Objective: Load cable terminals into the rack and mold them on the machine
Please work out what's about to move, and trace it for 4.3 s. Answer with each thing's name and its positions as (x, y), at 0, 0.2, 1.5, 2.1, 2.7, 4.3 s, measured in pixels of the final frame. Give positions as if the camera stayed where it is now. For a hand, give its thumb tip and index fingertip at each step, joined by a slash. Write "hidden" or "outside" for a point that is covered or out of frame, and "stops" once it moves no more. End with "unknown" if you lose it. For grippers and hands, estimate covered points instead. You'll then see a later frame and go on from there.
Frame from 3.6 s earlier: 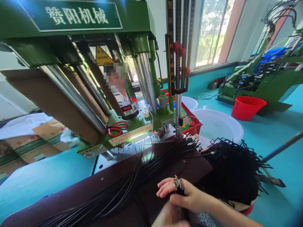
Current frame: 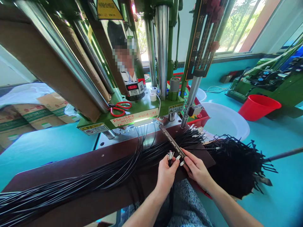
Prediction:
bunch of black cables with metal terminals: (172, 172) (171, 174) (171, 175) (169, 177) (169, 178) (165, 181)
long metal terminal rack: (173, 143) (172, 144) (170, 147) (166, 151) (166, 153) (165, 157)
left hand: (180, 158)/(176, 163) (172, 155)/(171, 160) (166, 154)/(168, 161) (167, 159)/(165, 165) (167, 159)/(165, 165) (160, 158)/(157, 166)
right hand: (184, 156)/(179, 149) (184, 157)/(179, 149) (184, 159)/(178, 152) (182, 162)/(174, 156) (182, 163)/(174, 157) (181, 167)/(174, 159)

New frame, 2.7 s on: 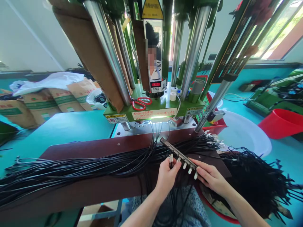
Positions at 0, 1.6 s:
left hand: (180, 161)/(177, 166) (174, 158)/(169, 165)

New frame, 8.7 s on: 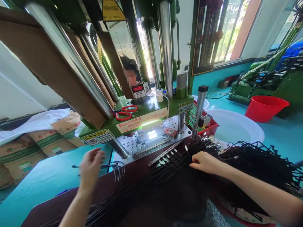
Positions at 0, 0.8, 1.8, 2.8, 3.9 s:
bunch of black cables with metal terminals: (176, 166) (182, 166) (180, 159) (179, 158) (177, 163)
left hand: (104, 153)/(101, 150) (175, 146)/(175, 146) (174, 145)/(175, 145) (174, 145)/(175, 146) (187, 190)/(184, 183)
right hand: (192, 163)/(197, 166) (237, 192)/(243, 208) (188, 153)/(191, 158) (185, 151)/(188, 153) (183, 141)/(178, 143)

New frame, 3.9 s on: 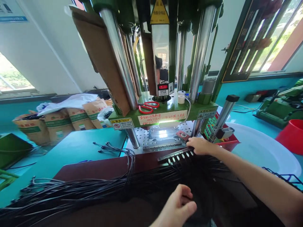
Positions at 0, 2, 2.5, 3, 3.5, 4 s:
bunch of black cables with metal terminals: (185, 169) (174, 142) (174, 142) (173, 143) (172, 142) (169, 144)
left hand: (193, 198)/(190, 191) (164, 131)/(167, 133) (158, 134)/(156, 129) (157, 133)/(157, 131) (161, 134)/(159, 131) (157, 134)/(160, 133)

